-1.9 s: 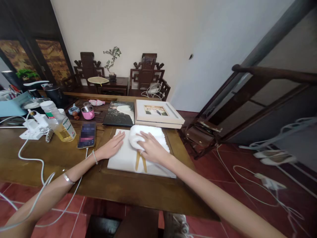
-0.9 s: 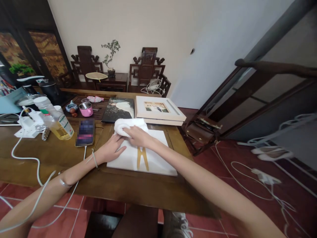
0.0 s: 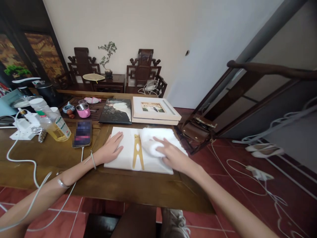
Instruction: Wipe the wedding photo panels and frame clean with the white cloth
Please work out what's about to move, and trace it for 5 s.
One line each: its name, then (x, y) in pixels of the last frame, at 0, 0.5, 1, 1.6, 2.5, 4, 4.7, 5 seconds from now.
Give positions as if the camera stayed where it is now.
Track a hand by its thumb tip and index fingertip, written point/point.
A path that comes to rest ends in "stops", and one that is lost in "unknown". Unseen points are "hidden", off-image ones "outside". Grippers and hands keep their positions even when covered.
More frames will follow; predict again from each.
folded white cloth: (158, 142) (168, 163) (156, 132) (159, 147) (156, 136) (143, 139) (142, 148) (140, 139)
right hand: (168, 157)/(156, 155) (182, 182)/(164, 184) (153, 143)/(150, 142) (165, 160)/(158, 161) (153, 145)/(150, 146) (141, 152)/(133, 148) (138, 163)/(131, 159) (133, 155)/(129, 149)

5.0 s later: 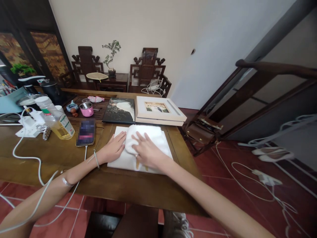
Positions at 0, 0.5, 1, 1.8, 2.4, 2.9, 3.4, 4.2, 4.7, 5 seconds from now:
folded white cloth: (145, 139) (146, 137) (142, 159) (157, 131) (164, 144) (170, 166) (155, 140) (149, 138) (146, 135) (145, 150)
right hand: (137, 156)/(132, 149) (138, 150)/(135, 146) (144, 180)/(138, 180) (160, 135)/(153, 135) (169, 159)/(160, 159) (177, 190)/(164, 187) (151, 150)/(145, 146) (146, 155)/(137, 148) (143, 148)/(135, 143) (140, 171)/(132, 163)

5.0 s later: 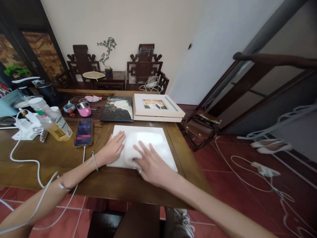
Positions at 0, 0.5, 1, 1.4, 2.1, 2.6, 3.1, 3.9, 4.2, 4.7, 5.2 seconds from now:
folded white cloth: (144, 148) (143, 129) (143, 155) (136, 136) (139, 129) (151, 128) (167, 161) (174, 169) (162, 135) (172, 161) (160, 129)
left hand: (123, 145)/(126, 136) (123, 145)/(127, 135) (123, 146)/(127, 136) (118, 135)/(121, 129) (124, 146)/(128, 139) stops
right hand: (139, 169)/(132, 162) (137, 140)/(132, 136) (142, 173)/(133, 170) (131, 154)/(125, 149) (128, 128)/(131, 133) (143, 126)/(142, 128) (175, 184)/(168, 187) (172, 189)/(170, 193) (154, 145)/(155, 146) (171, 179)/(171, 182) (152, 136)/(154, 139)

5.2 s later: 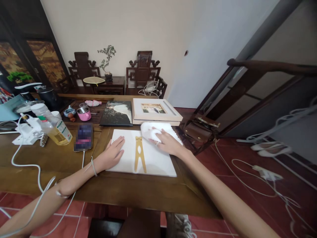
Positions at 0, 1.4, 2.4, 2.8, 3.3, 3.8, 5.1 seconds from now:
folded white cloth: (158, 133) (151, 145) (145, 141) (142, 156) (132, 165) (137, 134) (158, 133)
left hand: (123, 151)/(126, 141) (123, 151)/(127, 141) (123, 150)/(126, 140) (121, 150)/(126, 141) (118, 140)/(121, 134) (123, 151)/(128, 141) (123, 151)/(126, 141)
right hand: (150, 140)/(152, 143) (147, 159)/(141, 156) (140, 157)/(134, 152) (139, 176)/(131, 170) (128, 187)/(122, 181) (133, 142)/(130, 143) (151, 143)/(152, 142)

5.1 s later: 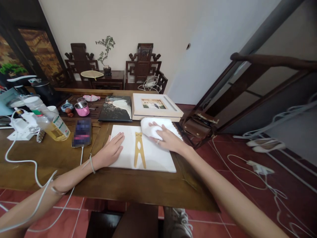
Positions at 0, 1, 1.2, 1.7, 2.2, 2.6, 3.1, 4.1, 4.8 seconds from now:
folded white cloth: (158, 129) (158, 128) (164, 149) (158, 135) (149, 168) (146, 133) (145, 154) (142, 132) (144, 133)
right hand: (151, 138)/(151, 138) (152, 135)/(154, 138) (169, 163)/(160, 164) (153, 144)/(152, 147) (153, 196)/(144, 194) (143, 144)/(136, 141) (150, 172)/(140, 169) (137, 147)/(132, 141) (136, 147)/(132, 141)

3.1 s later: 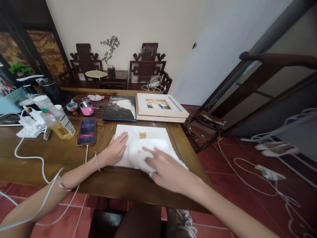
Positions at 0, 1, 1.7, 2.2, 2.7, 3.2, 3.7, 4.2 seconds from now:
folded white cloth: (150, 154) (147, 132) (149, 132) (143, 155) (130, 126) (167, 137) (165, 136) (177, 168)
left hand: (126, 146)/(130, 137) (126, 146)/(131, 137) (127, 146)/(130, 136) (126, 139)/(128, 134) (128, 147)/(131, 137) stops
right hand: (155, 172)/(145, 168) (142, 147)/(136, 141) (140, 146)/(137, 141) (143, 178)/(136, 172) (125, 129)/(123, 132) (166, 149)/(165, 152) (163, 148)/(161, 150) (189, 192)/(178, 193)

